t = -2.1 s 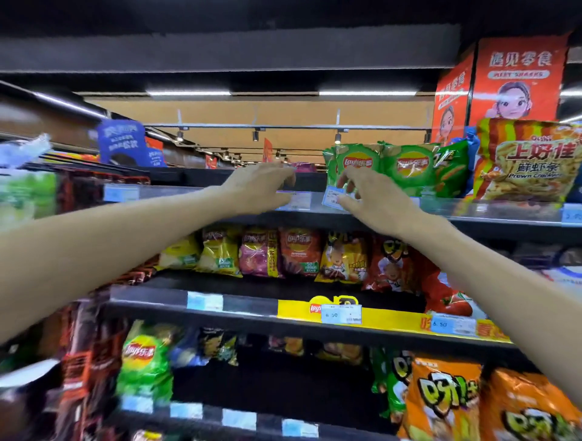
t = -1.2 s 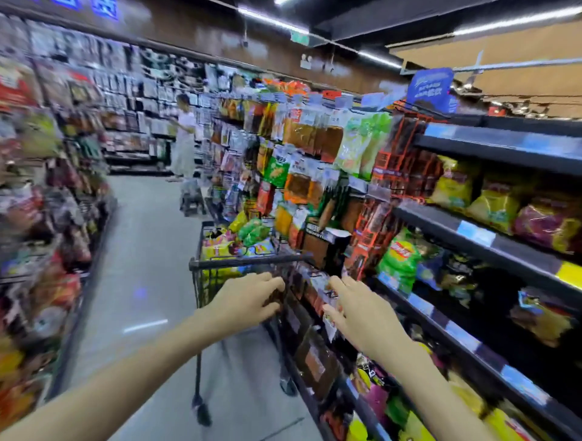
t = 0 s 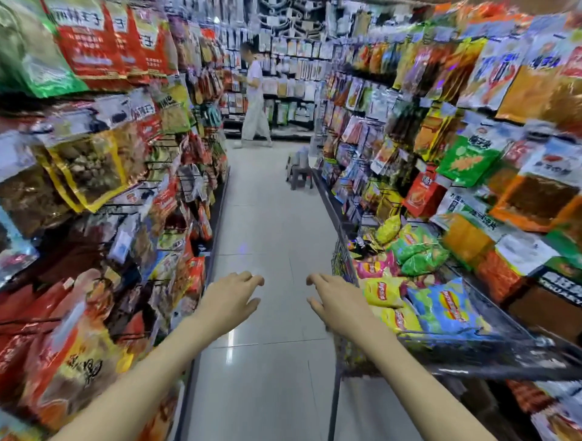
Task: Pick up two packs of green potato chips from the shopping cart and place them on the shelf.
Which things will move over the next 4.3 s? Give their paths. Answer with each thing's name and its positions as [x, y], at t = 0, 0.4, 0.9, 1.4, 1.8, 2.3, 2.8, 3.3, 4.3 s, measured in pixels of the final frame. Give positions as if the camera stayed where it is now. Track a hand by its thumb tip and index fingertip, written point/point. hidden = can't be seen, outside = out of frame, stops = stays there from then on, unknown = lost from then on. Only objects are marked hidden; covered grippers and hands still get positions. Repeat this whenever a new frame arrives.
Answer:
green Lay's chip bag: [411, 241] [411, 241] [411, 241] [411, 241] [411, 241] [412, 243] [414, 241] [445, 235] outside
green Lay's chip bag: [425, 260] [425, 260] [425, 260] [425, 260] [425, 260] [430, 263] [432, 266] [446, 258] outside
left hand: [262, 294]/[264, 277] [275, 228]/[276, 220] [308, 189]/[312, 186] [373, 205]/[380, 205] [390, 227]/[401, 227] [404, 240]/[405, 244] [405, 241]/[409, 239] [428, 237]/[444, 232] outside
right hand: [308, 294]/[309, 279] [301, 227]/[301, 219] [327, 197]/[331, 194] [385, 233]/[394, 227] [406, 254]/[415, 253] [420, 254]/[435, 269] [426, 254]/[440, 272] [440, 246]/[459, 267] outside

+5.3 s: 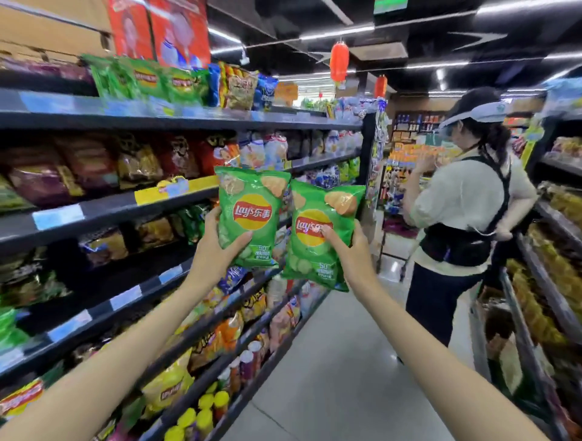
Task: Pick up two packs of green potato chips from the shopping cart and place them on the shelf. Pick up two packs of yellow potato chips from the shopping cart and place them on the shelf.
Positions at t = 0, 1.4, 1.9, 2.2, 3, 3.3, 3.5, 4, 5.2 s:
green Lay's chip bag: [251, 215] [146, 47] hidden hidden [155, 83] [155, 83] [155, 83] [155, 83] hidden
green Lay's chip bag: [320, 233] [197, 57] [191, 84] [192, 86] [203, 85] [203, 85] [203, 85] hidden hidden
left hand: [252, 228]/[227, 203] [156, 59]/[128, 41] unknown
right hand: [320, 219]/[332, 210] [204, 55]/[214, 48] [201, 74]/[203, 72] [201, 83]/[205, 72] [211, 117]/[206, 107] [217, 147]/[212, 140] [221, 177]/[213, 171] [165, 316]/[139, 311] unknown

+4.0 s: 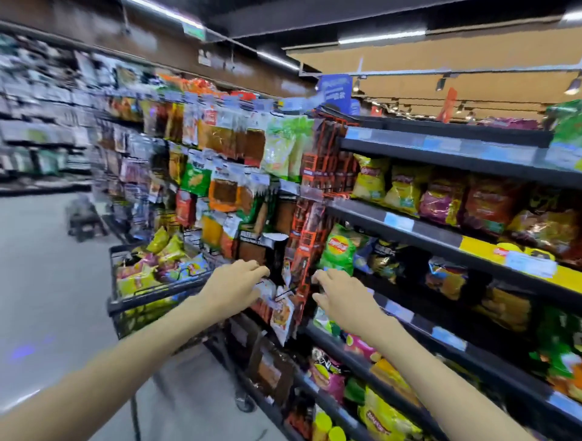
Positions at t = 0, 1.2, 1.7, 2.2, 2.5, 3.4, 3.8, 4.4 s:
yellow Lay's chip bag: [138, 283] [138, 283] [138, 283] [138, 283] [138, 283] [137, 286] [139, 271] [139, 248]
yellow Lay's chip bag: hidden [140, 305] [140, 305] [140, 305] [140, 305] [141, 304] [138, 294] [114, 268]
left hand: [255, 286]/[261, 270] [14, 251]/[22, 242] [61, 233]/[67, 228] [107, 235]/[116, 233] [127, 254]/[137, 253] [128, 286]/[145, 283] [131, 272]/[149, 266] [128, 250]/[150, 247]
right hand: [305, 287]/[305, 272] [57, 241]/[61, 236] [87, 230]/[92, 228] [126, 238]/[134, 237] [145, 260]/[152, 261] [136, 297]/[154, 313] [137, 287]/[147, 301] [112, 266]/[119, 274]

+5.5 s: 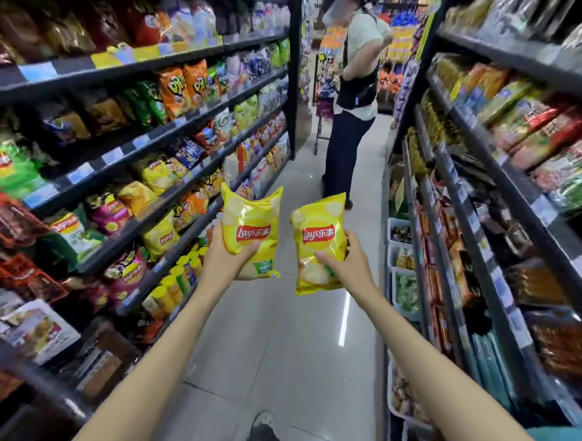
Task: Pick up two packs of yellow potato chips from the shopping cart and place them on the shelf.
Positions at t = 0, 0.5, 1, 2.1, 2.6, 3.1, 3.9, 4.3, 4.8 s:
yellow Lay's chip bag: [251, 231] [223, 125] [182, 46] outside outside outside outside outside outside
yellow Lay's chip bag: [320, 243] [271, 134] [220, 63] outside outside outside outside outside outside
left hand: [261, 240]/[235, 219] [230, 124]/[212, 112] [191, 49]/[169, 36] outside unknown
right hand: [315, 252]/[334, 230] [266, 133]/[280, 120] [222, 63]/[229, 49] outside outside outside outside outside outside

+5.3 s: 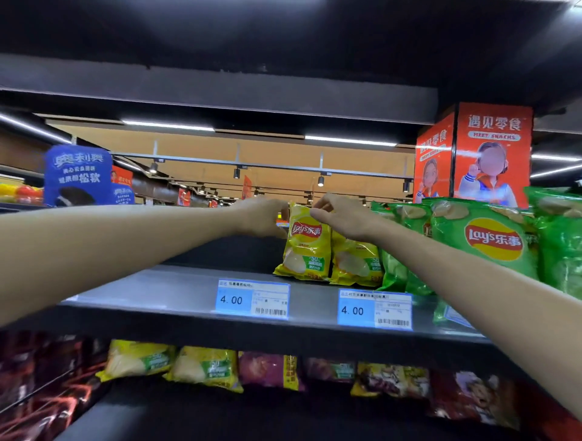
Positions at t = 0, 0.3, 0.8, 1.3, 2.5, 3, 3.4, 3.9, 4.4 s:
left hand: [289, 234]/[285, 215] [254, 236]/[256, 210] unknown
right hand: [307, 209]/[312, 208] [275, 216]/[281, 218] outside unknown

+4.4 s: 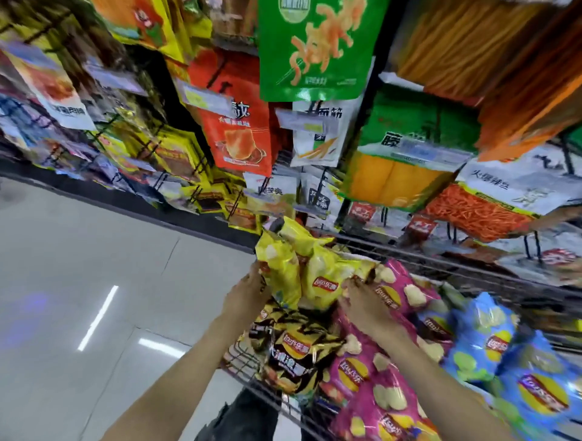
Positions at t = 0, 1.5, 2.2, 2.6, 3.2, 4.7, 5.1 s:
yellow Lay's chip bag: [278, 266] [318, 231] [469, 279] outside hidden hidden hidden
yellow Lay's chip bag: [329, 277] [373, 244] outside outside hidden hidden hidden
left hand: [271, 284]/[260, 264] [328, 248]/[310, 219] [508, 305]/[470, 233] outside unknown
right hand: [340, 295]/[344, 288] [372, 253]/[401, 243] outside unknown

